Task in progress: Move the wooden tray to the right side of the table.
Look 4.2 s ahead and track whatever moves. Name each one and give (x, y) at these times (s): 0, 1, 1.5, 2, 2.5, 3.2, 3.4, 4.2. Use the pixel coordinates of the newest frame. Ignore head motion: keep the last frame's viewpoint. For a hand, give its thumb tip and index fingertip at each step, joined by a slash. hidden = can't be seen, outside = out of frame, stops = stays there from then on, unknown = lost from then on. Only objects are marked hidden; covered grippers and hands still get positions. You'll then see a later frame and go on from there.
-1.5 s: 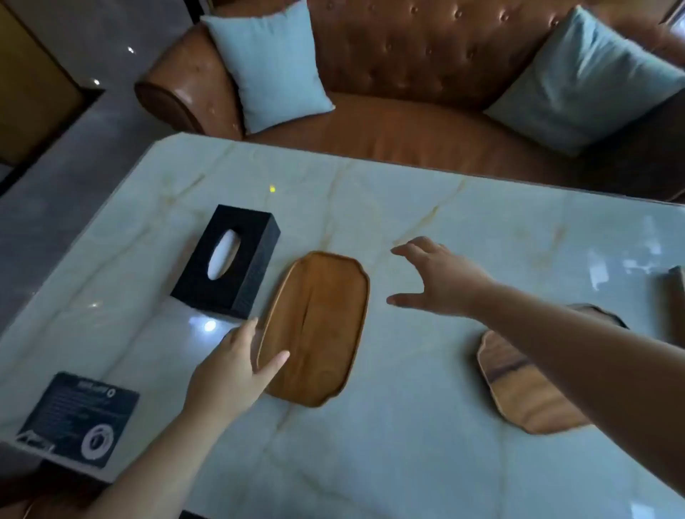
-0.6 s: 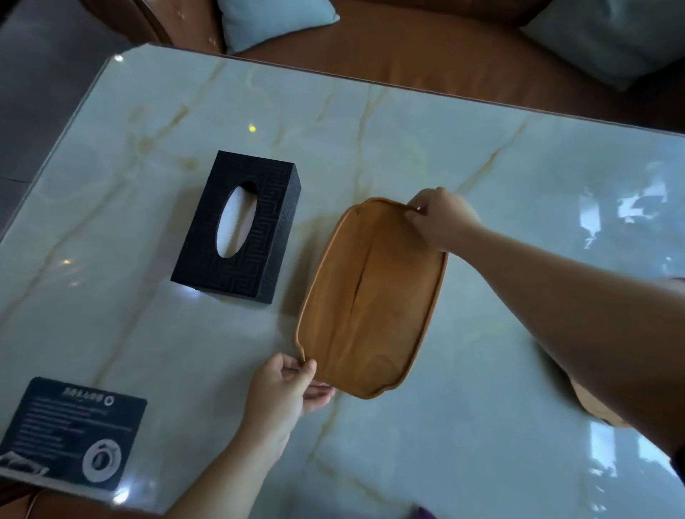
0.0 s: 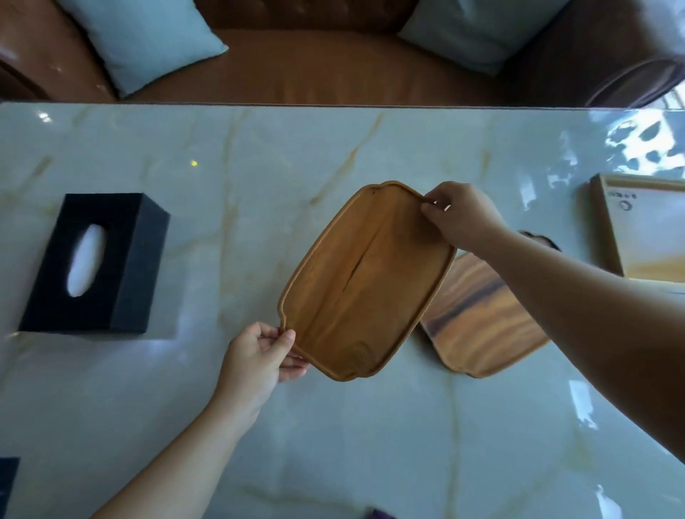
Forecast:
brown wooden tray with notched corners: (367, 281) (520, 300) (512, 302) (506, 301) (504, 300) (493, 310) (502, 324) outside
left hand: (291, 332)/(285, 339) (428, 310)/(419, 313) (427, 307)/(423, 311) (421, 303)/(418, 308) (445, 340)/(439, 362) (404, 305)/(397, 323) (410, 317)/(401, 335) (599, 369)/(589, 382)
right hand: (425, 204)/(423, 203) (602, 253)/(596, 252) (588, 260)/(582, 260) (576, 257)/(570, 258) (568, 251)/(563, 258) (573, 305)/(568, 314) (589, 326)/(583, 331) outside

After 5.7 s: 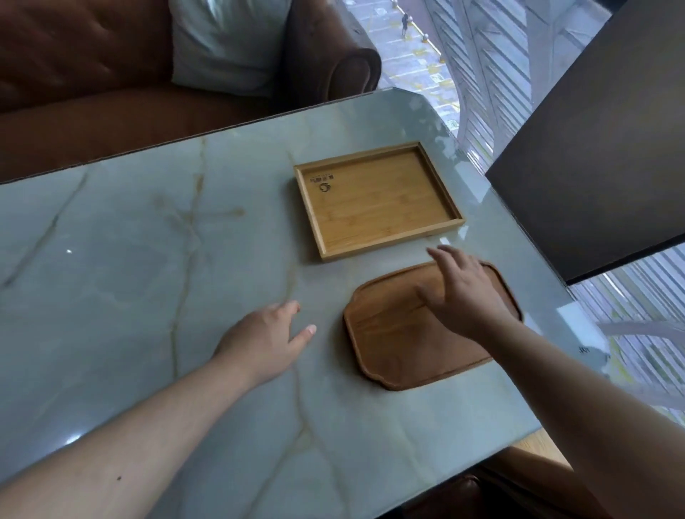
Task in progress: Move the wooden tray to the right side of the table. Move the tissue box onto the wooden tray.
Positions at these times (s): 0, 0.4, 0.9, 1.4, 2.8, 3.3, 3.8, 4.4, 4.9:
black tissue box: outside outside outside outside outside outside (67, 291) (287, 224) (366, 188)
left hand: (314, 323)/(299, 311) (115, 371)/(115, 333) outside outside outside outside outside (244, 264)/(221, 176) (342, 217)/(327, 146)
right hand: (416, 285)/(428, 246) (183, 332)/(193, 272) outside outside outside outside (57, 322)/(23, 230) (314, 248)/(290, 161) (401, 208)/(374, 134)

